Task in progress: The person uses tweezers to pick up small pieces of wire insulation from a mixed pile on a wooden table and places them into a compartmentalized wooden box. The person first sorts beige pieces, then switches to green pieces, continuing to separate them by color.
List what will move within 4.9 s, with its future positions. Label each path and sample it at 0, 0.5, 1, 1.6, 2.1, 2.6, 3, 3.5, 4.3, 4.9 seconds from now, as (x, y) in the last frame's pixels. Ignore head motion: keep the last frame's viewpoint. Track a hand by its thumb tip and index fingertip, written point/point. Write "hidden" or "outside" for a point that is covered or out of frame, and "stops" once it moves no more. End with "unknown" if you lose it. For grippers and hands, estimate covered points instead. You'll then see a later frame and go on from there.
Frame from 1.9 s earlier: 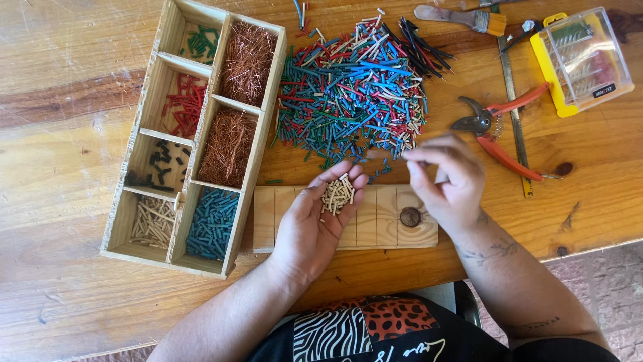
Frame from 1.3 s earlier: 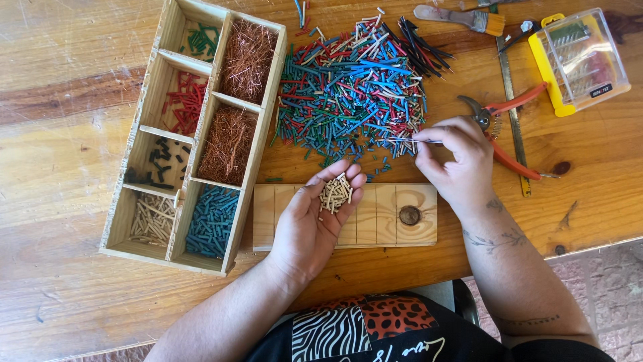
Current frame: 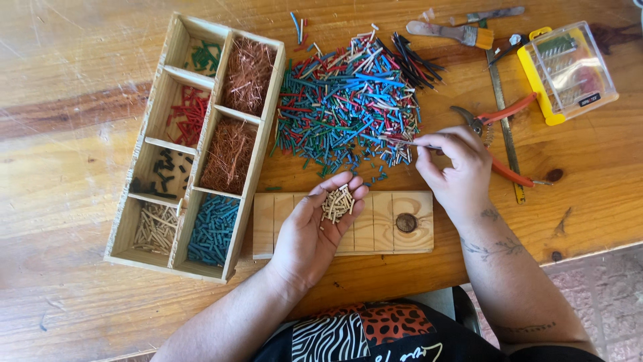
metal tweezers: (420, 145) (390, 178) (413, 153) (407, 166) (454, 175) (450, 169) (441, 175) (441, 171) (419, 217) (444, 167)
right hand: (423, 145)/(417, 141) (394, 180)/(386, 175) (412, 153)/(408, 149) (421, 167)/(414, 165) (443, 174)/(449, 173) (437, 166)/(441, 160) (432, 167)/(437, 167) (427, 167)/(433, 163) (404, 217)/(410, 215) (435, 164)/(440, 161)

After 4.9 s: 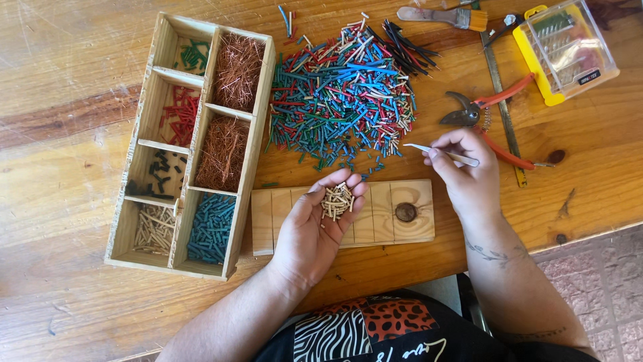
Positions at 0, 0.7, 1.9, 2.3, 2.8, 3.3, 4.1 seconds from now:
metal tweezers: (442, 154) (422, 143) (425, 172) (419, 167) (367, 164) (343, 161) (343, 160)
handful of beige wire insulation pieces: (338, 201) (340, 202) (333, 199) (342, 205) (318, 192) (330, 216) (326, 217)
left hand: (322, 188)/(346, 170) (326, 190)/(351, 174) (318, 188)/(342, 170) (328, 192)/(353, 176) (302, 180)/(324, 162) (315, 202)/(341, 186) (311, 204)/(335, 188)
right hand: (433, 151)/(437, 148) (420, 144)/(421, 138) (418, 168)/(417, 164) (416, 161)/(413, 161) (362, 165)/(360, 162) (326, 164)/(327, 157) (330, 160)/(331, 160)

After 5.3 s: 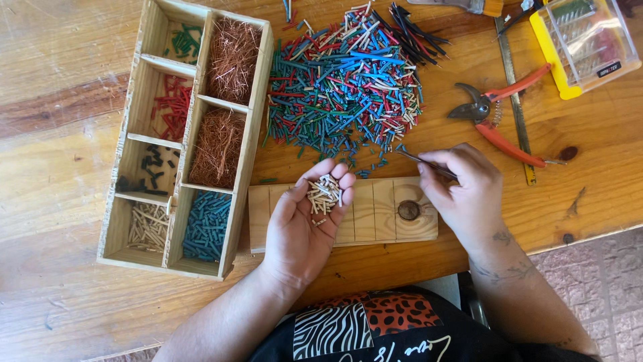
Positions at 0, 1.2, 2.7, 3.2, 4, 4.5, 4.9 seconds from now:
metal tweezers: (428, 165) (420, 163) (421, 130) (428, 154) (397, 193) (442, 142) (436, 141)
handful of beige wire insulation pieces: (323, 195) (333, 198) (337, 200) (327, 197) (336, 201) stops
left hand: (305, 182)/(330, 162) (317, 185)/(343, 168) (322, 184)/(349, 173) (310, 184)/(336, 168) (321, 188)/(348, 169) (312, 187)/(337, 166) (316, 188)/(341, 168)
right hand: (420, 160)/(421, 155) (411, 159)/(410, 155) (434, 127)/(425, 126) (424, 152)/(418, 151) (390, 195)/(381, 186) (440, 141)/(436, 134) (436, 141)/(433, 133)

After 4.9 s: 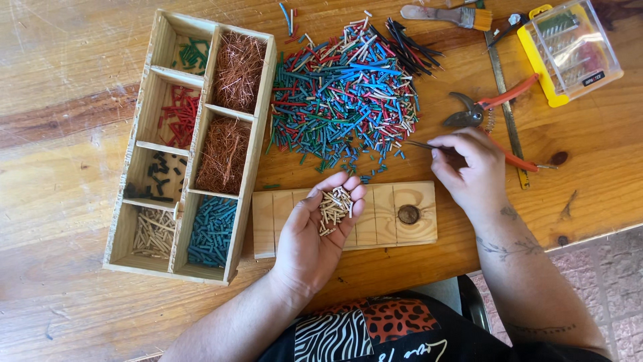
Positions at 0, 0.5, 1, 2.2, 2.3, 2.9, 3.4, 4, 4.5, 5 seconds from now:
metal tweezers: (434, 148) (429, 162) (432, 153) (416, 167) (417, 168) (406, 193) (411, 139) (414, 153) (411, 142) (386, 181)
right hand: (434, 148)/(431, 140) (426, 165)/(418, 159) (434, 152)/(429, 147) (414, 165)/(410, 163) (416, 165)/(411, 160) (404, 193)/(392, 179) (427, 139)/(416, 134) (429, 151)/(414, 148) (428, 142)/(417, 137) (404, 182)/(393, 177)

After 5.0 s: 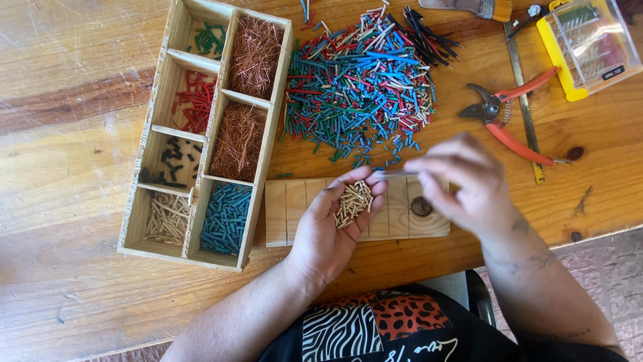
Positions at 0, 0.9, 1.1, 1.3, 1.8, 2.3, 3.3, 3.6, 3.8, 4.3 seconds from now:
metal tweezers: (404, 172) (422, 134) (419, 138) (391, 188) (427, 133) (391, 190) (389, 179) (428, 147) (445, 133) (440, 134)
right hand: (422, 173)/(411, 167) (437, 127)/(429, 127) (434, 133)/(427, 133) (406, 181)/(395, 179) (440, 134)/(434, 128) (406, 184)/(395, 181) (404, 178)/(395, 174) (436, 150)/(431, 144) (456, 134)/(451, 127) (446, 136)/(441, 131)

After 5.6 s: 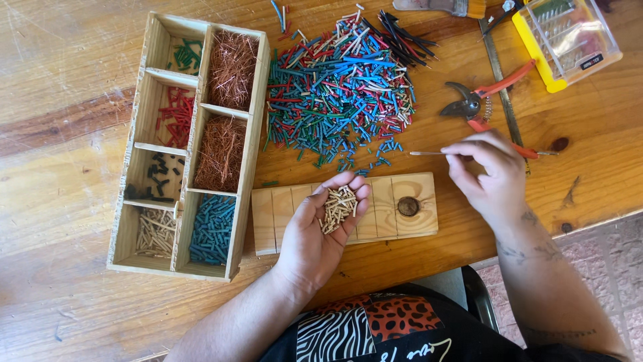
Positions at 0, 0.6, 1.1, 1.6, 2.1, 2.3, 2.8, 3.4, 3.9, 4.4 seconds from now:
metal tweezers: (440, 153) (436, 132) (433, 133) (433, 147) (438, 128) (405, 185) (442, 136) (431, 140) (439, 132) (437, 149)
right hand: (450, 151)/(447, 149) (434, 132)/(433, 127) (431, 133)/(429, 129) (424, 147)/(421, 142) (441, 130)/(439, 125) (396, 189)/(394, 181) (438, 137)/(438, 129) (428, 143)/(426, 137) (434, 131)/(433, 124) (425, 150)/(422, 146)

